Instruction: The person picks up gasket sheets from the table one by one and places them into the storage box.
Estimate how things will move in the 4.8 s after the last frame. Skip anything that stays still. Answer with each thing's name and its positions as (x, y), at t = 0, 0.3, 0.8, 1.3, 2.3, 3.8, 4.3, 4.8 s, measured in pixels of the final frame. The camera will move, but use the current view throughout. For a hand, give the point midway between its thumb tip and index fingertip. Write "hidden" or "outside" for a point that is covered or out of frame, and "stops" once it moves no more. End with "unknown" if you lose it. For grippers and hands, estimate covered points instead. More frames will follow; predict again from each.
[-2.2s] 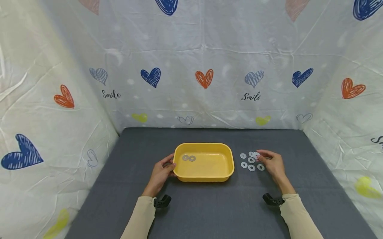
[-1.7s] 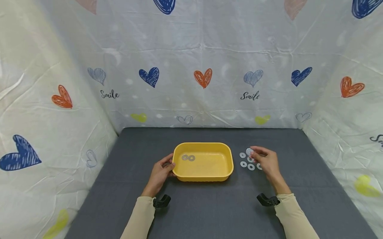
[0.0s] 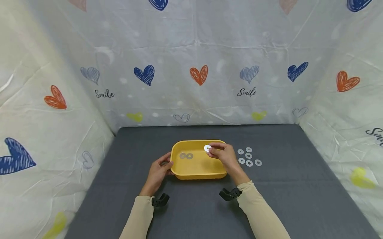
gray ring gasket: (208, 148) (202, 148) (199, 150) (198, 154) stops
right hand: (197, 146) (191, 146) (188, 147) (188, 151) (187, 151) (203, 143) (219, 145) (234, 150)

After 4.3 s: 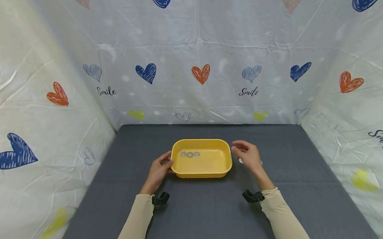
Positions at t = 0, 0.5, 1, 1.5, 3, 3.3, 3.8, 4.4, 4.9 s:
gray ring gasket: (259, 162) (259, 162) (259, 162) (259, 162) (259, 162) (260, 162) (259, 163) (258, 162) (251, 158)
right hand: (220, 145) (235, 150) (242, 154) (246, 158) (247, 160) (247, 160) (247, 160) (246, 159) (238, 156)

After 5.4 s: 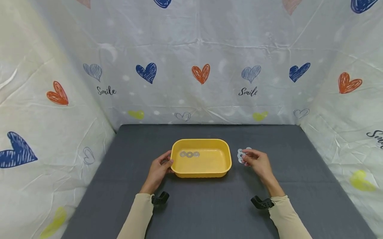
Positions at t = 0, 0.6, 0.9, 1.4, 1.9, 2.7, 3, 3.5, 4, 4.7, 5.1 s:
gray ring gasket: (241, 155) (230, 153) (223, 151) (215, 150) (204, 151) (191, 151) (186, 154) (184, 157) (181, 161) stops
right hand: (229, 152) (218, 150) (213, 148) (205, 147) (194, 147) (182, 148) (177, 151) (174, 153) (172, 156) (176, 153) (178, 151)

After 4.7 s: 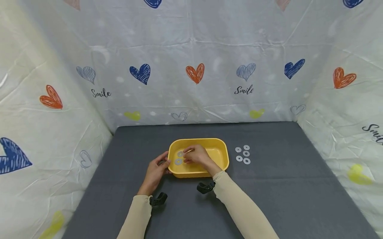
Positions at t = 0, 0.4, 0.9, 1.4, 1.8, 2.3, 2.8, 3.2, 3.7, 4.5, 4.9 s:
right hand: (173, 153) (175, 152) (187, 150) (205, 148) (219, 148) (231, 147) (236, 142) (235, 141) (234, 145) stops

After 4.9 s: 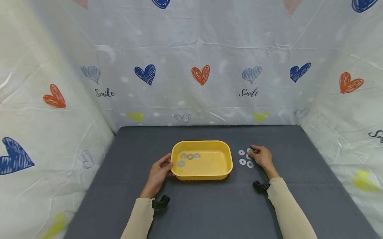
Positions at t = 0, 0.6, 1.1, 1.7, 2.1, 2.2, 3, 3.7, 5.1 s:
gray ring gasket: (250, 151) (250, 151) (251, 151) (253, 148) (249, 147) (248, 147) (235, 147) (222, 146) (195, 155)
right hand: (237, 148) (237, 149) (238, 148) (240, 145) (236, 144) (235, 144) (223, 145) (210, 144) (185, 153)

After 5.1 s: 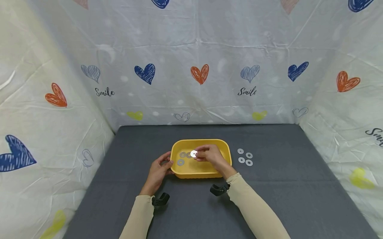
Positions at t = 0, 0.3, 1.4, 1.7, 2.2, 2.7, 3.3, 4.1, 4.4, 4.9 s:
gray ring gasket: (194, 153) (193, 155) (190, 162) stops
right hand: (184, 151) (183, 152) (181, 157) (182, 154) (182, 150) (189, 148) (207, 149) (226, 151) (232, 152) (237, 154)

